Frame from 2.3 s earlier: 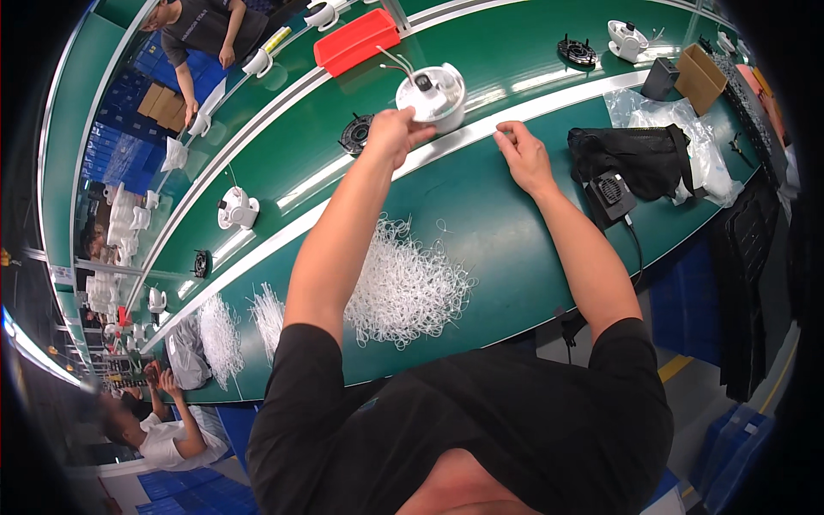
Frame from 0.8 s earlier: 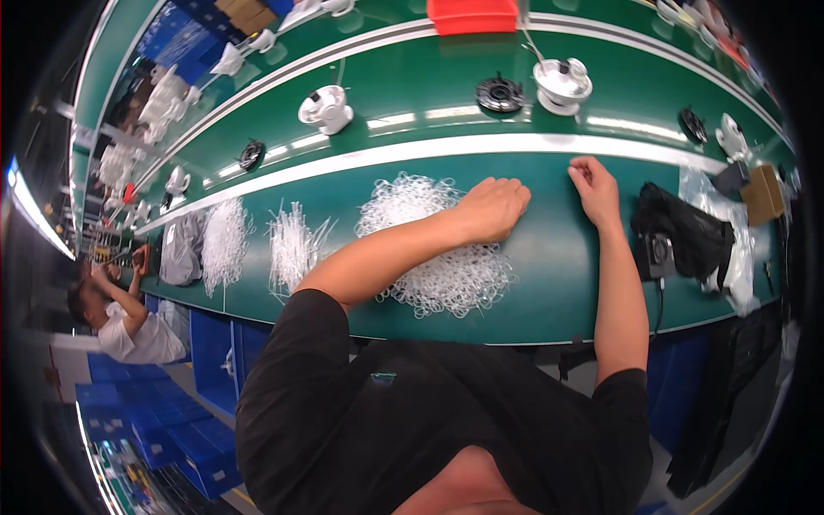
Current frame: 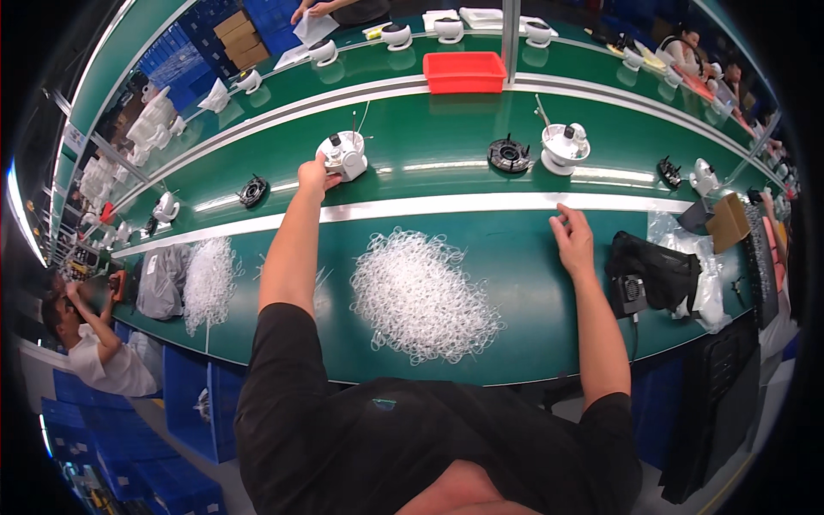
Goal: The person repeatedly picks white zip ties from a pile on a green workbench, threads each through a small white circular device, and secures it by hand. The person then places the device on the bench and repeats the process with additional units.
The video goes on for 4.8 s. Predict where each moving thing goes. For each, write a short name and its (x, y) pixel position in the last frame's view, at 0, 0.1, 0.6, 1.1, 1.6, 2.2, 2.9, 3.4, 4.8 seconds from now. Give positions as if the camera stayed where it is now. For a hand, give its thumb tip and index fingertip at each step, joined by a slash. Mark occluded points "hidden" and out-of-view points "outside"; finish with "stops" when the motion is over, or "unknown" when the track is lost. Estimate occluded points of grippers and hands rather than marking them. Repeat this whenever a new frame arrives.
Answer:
white round device housing: (342, 156) (350, 153) (506, 212) (544, 248) (541, 243) (544, 241) (544, 242) (540, 241) (536, 242)
white zip tie: hidden hidden hidden hidden (494, 189) (509, 190) (517, 200) (518, 198) hidden
left hand: (323, 152)/(327, 161) (332, 154)/(337, 159) (456, 199)/(459, 208) (487, 218)/(476, 223) (490, 195)/(491, 187) (503, 181)/(509, 182) (514, 192)/(516, 195) (510, 207)/(508, 204) (497, 215)/(494, 215)
right hand: (551, 222)/(558, 208) (544, 225)/(550, 209) (514, 197)/(513, 192) (534, 198)/(529, 198) (524, 204)/(519, 191) (527, 208)/(522, 202) (529, 208)/(523, 204) (527, 207)/(523, 197) (565, 198)/(559, 194)

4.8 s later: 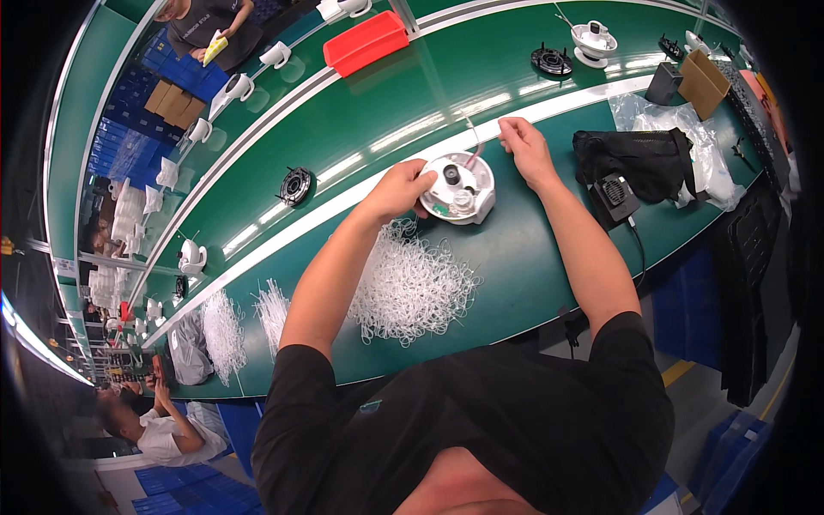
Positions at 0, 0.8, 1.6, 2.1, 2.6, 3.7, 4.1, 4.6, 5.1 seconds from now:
white round device housing: (458, 188) (404, 108) stops
white zip tie: hidden hidden hidden (272, 266) (320, 288) (329, 279) hidden hidden hidden
white zip tie: hidden hidden hidden hidden hidden hidden hidden (290, 289) (307, 275)
left hand: (435, 170)/(435, 170) (386, 170)/(384, 177) (282, 271)/(280, 271) (259, 265)/(267, 266) (316, 292)/(317, 284) (322, 283)/(322, 279) (288, 283)/(284, 286) (269, 277)/(273, 274) (304, 280)/(303, 276)
right hand: (500, 122)/(495, 120) (511, 131)/(508, 127) (518, 131)/(517, 129) (347, 231)/(341, 212) (319, 286)/(313, 268) (331, 280)/(332, 274) (341, 270)/(342, 261) (309, 292)/(307, 277) (312, 277)/(311, 267)

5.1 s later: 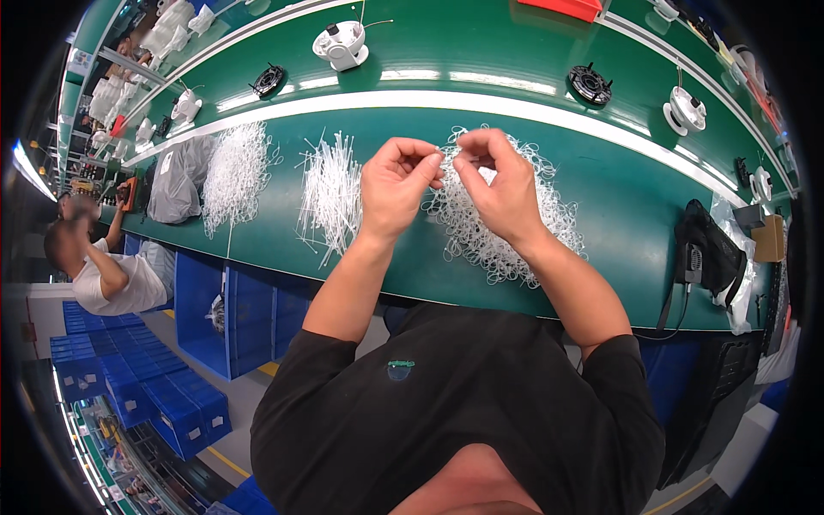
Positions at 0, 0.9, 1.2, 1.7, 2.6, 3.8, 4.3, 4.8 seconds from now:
white zip tie: hidden hidden hidden (400, 204) (416, 166) (419, 169) (426, 166) hidden
left hand: (437, 158)/(435, 152) (430, 164)/(432, 158) (411, 170)/(412, 165) (388, 220)/(387, 214) (401, 161)/(402, 158) (408, 162)/(410, 159) (424, 172)/(424, 168) (346, 135)/(340, 138)
right hand: (460, 161)/(465, 150) (440, 158)/(441, 153) (448, 162)/(452, 155) (473, 152)/(477, 145) (425, 171)/(427, 163) (430, 170)/(425, 163) (431, 168)/(432, 162) (473, 156)/(476, 146)

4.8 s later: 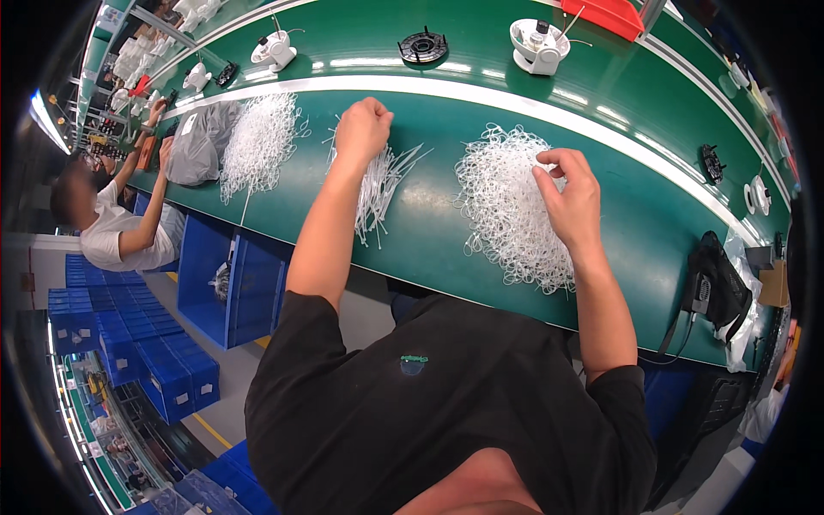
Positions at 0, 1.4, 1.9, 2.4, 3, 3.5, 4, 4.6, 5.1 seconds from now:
white zip tie: hidden hidden hidden hidden hidden hidden hidden (447, 112) (555, 155)
left hand: (393, 116)/(384, 118) (484, 154)/(486, 149) (480, 149)/(481, 143) (477, 150)/(471, 146) (385, 117)/(376, 116) (383, 121)/(375, 120) (385, 110)/(378, 114) (426, 89)/(428, 92) (550, 151)/(547, 143)
right hand: (538, 170)/(543, 160) (507, 154)/(513, 143) (505, 165)/(504, 157) (516, 170)/(519, 164) (538, 172)/(543, 167) (537, 177)/(541, 174) (542, 183)/(545, 179) (520, 174)/(527, 153) (566, 177)/(569, 166)

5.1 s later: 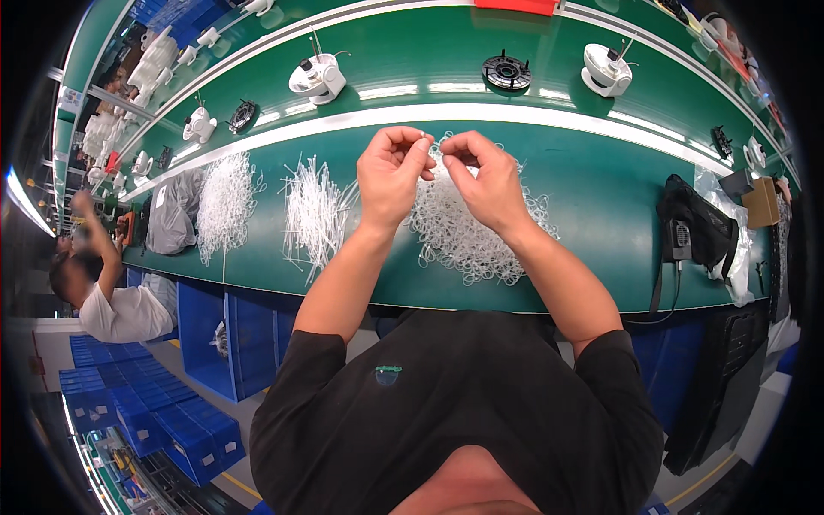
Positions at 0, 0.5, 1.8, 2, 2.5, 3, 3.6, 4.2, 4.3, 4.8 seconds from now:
white round device housing: (606, 70) (606, 70) (606, 70) (606, 70) (606, 70) (606, 70) (686, 102) (649, 179) (643, 182) (618, 179)
white zip tie: (433, 143) (462, 144) (479, 154) (478, 150) (498, 165) (523, 168) (473, 163) (548, 158) (555, 154) (570, 145)
left hand: (425, 141)/(423, 137) (456, 147)/(455, 142) (474, 158)/(472, 153) (472, 153)/(472, 150) (491, 172)/(495, 153) (514, 169)/(512, 166) (463, 162)/(468, 160) (539, 161)/(543, 157) (547, 156)/(550, 152) (566, 142)/(566, 138)
right hand: (448, 158)/(450, 147) (472, 152)/(474, 147) (485, 156)/(489, 151) (484, 159)/(491, 148) (507, 171)/(518, 157) (562, 120)/(567, 102) (673, 95)/(674, 93) (623, 203)/(623, 198) (613, 202)/(616, 196) (603, 134)/(592, 133)

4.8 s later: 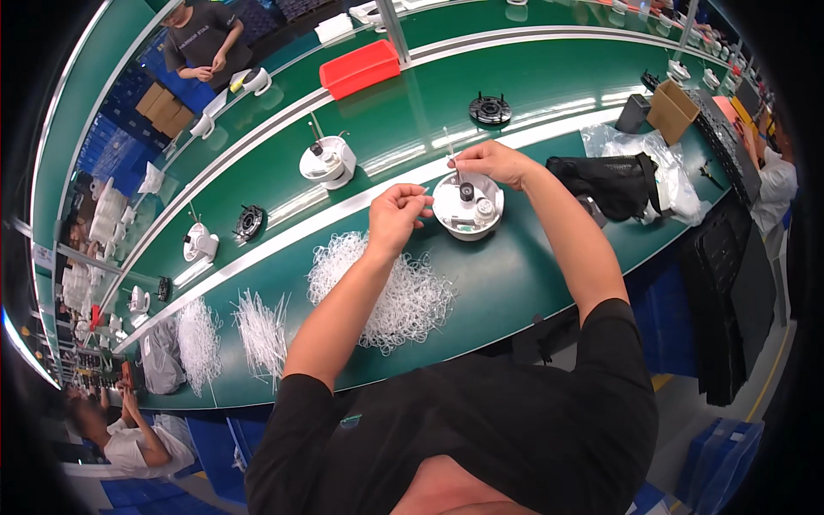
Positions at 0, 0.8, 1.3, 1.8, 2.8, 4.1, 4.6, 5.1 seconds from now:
white round device housing: (467, 205) (467, 204) (467, 203) (468, 202) (469, 196) (490, 132) (505, 92) (505, 92)
white round device housing: (327, 162) (327, 162) (327, 162) (327, 162) (327, 162) (438, 111) (411, 135) (462, 204)
white zip tie: (427, 196) (422, 153) (433, 166) (438, 162) hidden hidden hidden hidden
left hand: (421, 196)/(423, 191) (417, 161)/(414, 151) (427, 172)/(426, 166) (434, 166)/(432, 164) (454, 194)/(450, 192) (427, 122)/(432, 126) (401, 152)/(404, 149) (446, 206)/(448, 207)
right hand: (457, 166)/(451, 169) (444, 166)/(442, 173) (444, 164)/(442, 173) (445, 168)/(444, 174) (464, 152)/(459, 161) (521, 131)/(516, 128) (508, 86)/(522, 88) (467, 165)/(462, 164)

